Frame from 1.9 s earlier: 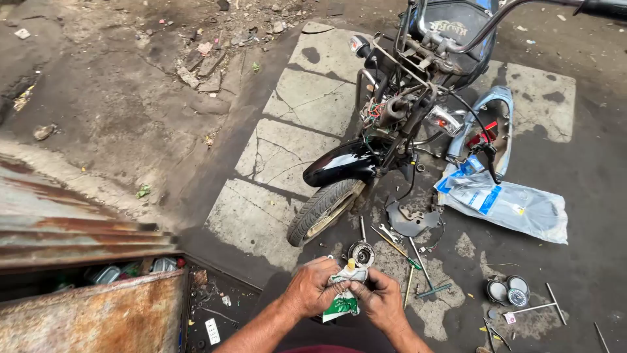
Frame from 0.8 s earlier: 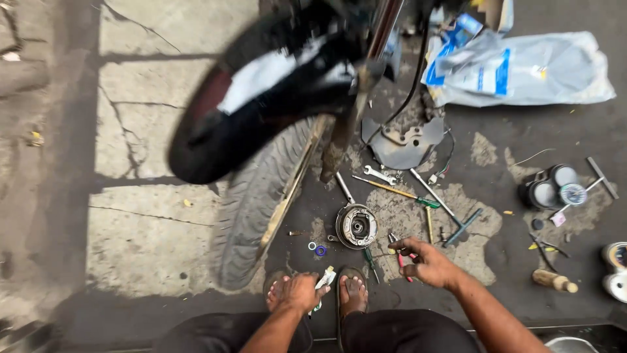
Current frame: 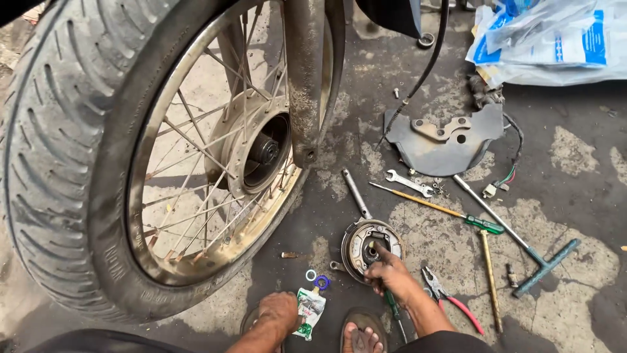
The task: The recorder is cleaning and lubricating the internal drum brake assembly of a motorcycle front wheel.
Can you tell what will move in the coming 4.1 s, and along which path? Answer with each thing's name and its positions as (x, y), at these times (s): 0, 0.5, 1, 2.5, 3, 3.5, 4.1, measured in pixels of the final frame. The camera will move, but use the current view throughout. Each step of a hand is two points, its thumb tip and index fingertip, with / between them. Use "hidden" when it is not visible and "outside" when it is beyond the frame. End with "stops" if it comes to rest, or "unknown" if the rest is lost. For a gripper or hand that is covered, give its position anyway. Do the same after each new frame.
green and white grease pouch: (309, 311) (308, 309) (309, 306) (309, 298) (309, 300) (312, 304) (314, 299)
left hand: (304, 322)/(287, 305) (300, 311)/(288, 293) (300, 309)/(291, 291) (303, 303)/(292, 288) (304, 304)/(293, 289) (307, 306)/(296, 292) (309, 303)/(297, 290)
right hand: (369, 273)/(377, 245) (372, 273)/(380, 245) (373, 274)/(379, 244) (377, 272)/(377, 242) (379, 287)/(376, 242) stops

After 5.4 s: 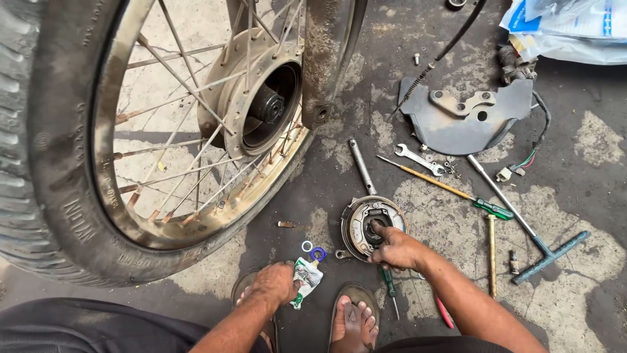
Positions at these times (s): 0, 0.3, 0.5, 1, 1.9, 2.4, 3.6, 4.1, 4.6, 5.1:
green and white grease pouch: (306, 279) (305, 279) (303, 278) (300, 286) (311, 267) (318, 255) (336, 248) stops
long yellow screwdriver with green handle: (447, 186) (447, 186) (447, 186) (447, 186) (447, 186) (447, 186) (478, 255) (472, 251) (476, 258) (477, 262)
left hand: (301, 285)/(288, 270) (301, 286)/(289, 273) (300, 285)/(287, 273) (288, 279)/(288, 275) (334, 261)/(332, 255) (339, 278)/(337, 257) (411, 230)/(357, 195) (406, 229)/(361, 197) stops
right hand: (372, 261)/(377, 224) (380, 264)/(379, 234) (382, 260)/(371, 227) (383, 271)/(382, 230) (345, 312)/(343, 297) (457, 204)/(471, 183) (470, 289)/(459, 266) (465, 290)/(452, 256) (466, 283)/(455, 257) (471, 286)/(463, 269)

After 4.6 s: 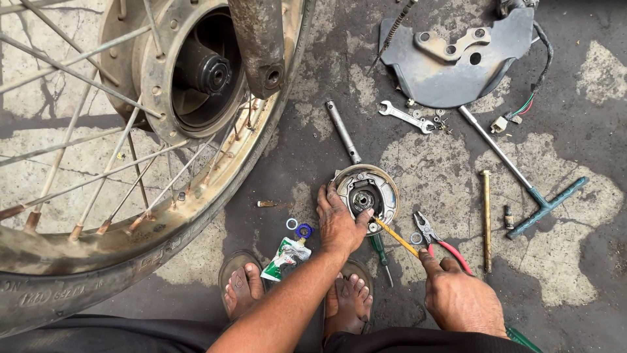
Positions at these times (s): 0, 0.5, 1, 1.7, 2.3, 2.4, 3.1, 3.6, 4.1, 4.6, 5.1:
green and white grease pouch: (285, 259) (285, 259) (285, 259) (285, 259) (300, 241) (299, 244) (305, 246) (302, 244) (298, 242) (294, 243) (291, 245)
long yellow screwdriver with green handle: (438, 269) (441, 270) (434, 272) (447, 262) (437, 223) stops
left hand: (370, 214)/(328, 184) (372, 214)/(327, 184) (368, 212)/(324, 183) (333, 219)/(306, 187) (299, 249)/(284, 226) (300, 249)/(289, 236) (305, 251)/(303, 239) (303, 248)/(303, 240) (297, 246)/(295, 233) stops
right hand: (436, 278)/(426, 247) (441, 281)/(434, 260) (432, 283)/(424, 254) (449, 278)/(455, 264) (422, 236)/(436, 223) (382, 239)/(387, 229) (307, 255)/(321, 222) (315, 250)/(320, 223) (362, 236)/(364, 207) (368, 228)/(375, 187) (367, 231)/(371, 188)

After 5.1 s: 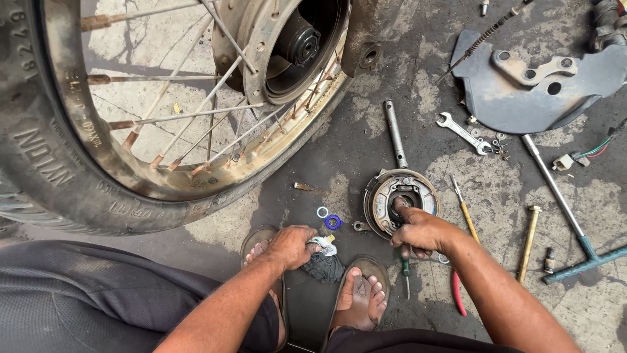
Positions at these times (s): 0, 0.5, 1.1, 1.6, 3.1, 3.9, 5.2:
green and white grease pouch: (322, 245) (325, 246) (325, 245) (323, 240) (324, 241) (339, 249) (324, 231)
left hand: (319, 248)/(316, 234) (322, 250)/(319, 236) (322, 248)/(318, 233) (310, 252)/(310, 217) (320, 251)/(309, 227) (340, 236)/(339, 231) (322, 230)/(316, 224)
right hand: (397, 242)/(402, 200) (409, 246)/(403, 206) (394, 236)/(404, 199) (402, 249)/(409, 213) (348, 256)/(350, 230) (344, 239)/(358, 210) (345, 251)/(346, 228)

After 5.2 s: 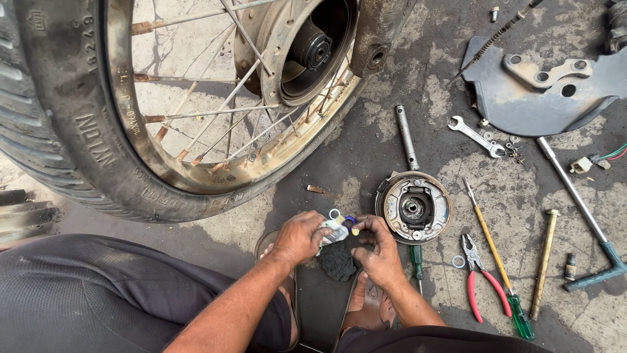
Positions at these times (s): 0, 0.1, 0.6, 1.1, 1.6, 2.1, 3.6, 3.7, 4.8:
green and white grease pouch: (332, 232) (322, 230) (322, 240) (323, 228) (295, 226) stops
small blue plastic gear ring: (349, 222) (349, 222) (352, 223) (354, 225) (373, 221) (363, 215) (373, 216) (375, 217) (379, 219)
left hand: (331, 232)/(324, 227) (319, 227)/(315, 216) (314, 232)/(313, 217) (324, 219)/(317, 202) (368, 229)/(370, 221) (359, 225)/(360, 215) (372, 225)/(369, 218) (373, 227)/(370, 221) (370, 227)/(375, 219)
right hand: (353, 253)/(353, 230) (354, 252)/(354, 227) (357, 239)/(352, 197) (357, 236)/(391, 191) (376, 233)/(423, 194) (378, 248)/(395, 204) (371, 244)/(379, 214) (371, 240)/(381, 213) (384, 244)/(394, 205)

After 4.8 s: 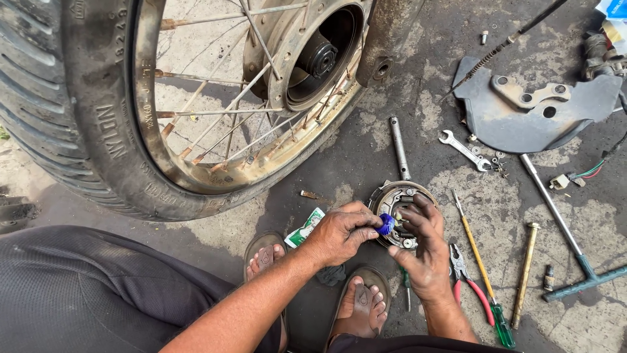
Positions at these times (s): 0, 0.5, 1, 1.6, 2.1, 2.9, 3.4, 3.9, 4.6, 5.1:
small blue plastic gear ring: (386, 225) (382, 217) (384, 218) (387, 220) (383, 216) (377, 207) (377, 207) (386, 225) (391, 225) (386, 215)
left hand: (376, 233)/(381, 225) (378, 228)/(375, 220) (378, 230)/(375, 222) (380, 230)/(376, 222) (379, 230)/(374, 222) (368, 209)/(372, 213) (370, 209)/(374, 212) (380, 226)/(382, 227) (384, 234)/(388, 227) (379, 225)/(384, 217)
right hand: (390, 251)/(400, 212) (384, 247)/(392, 220) (387, 249)/(397, 213) (385, 254)/(400, 210) (387, 256)/(392, 223) (390, 264)/(398, 207) (394, 268)/(398, 210) (375, 246)/(423, 192) (383, 246)/(424, 193) (384, 252)/(404, 208)

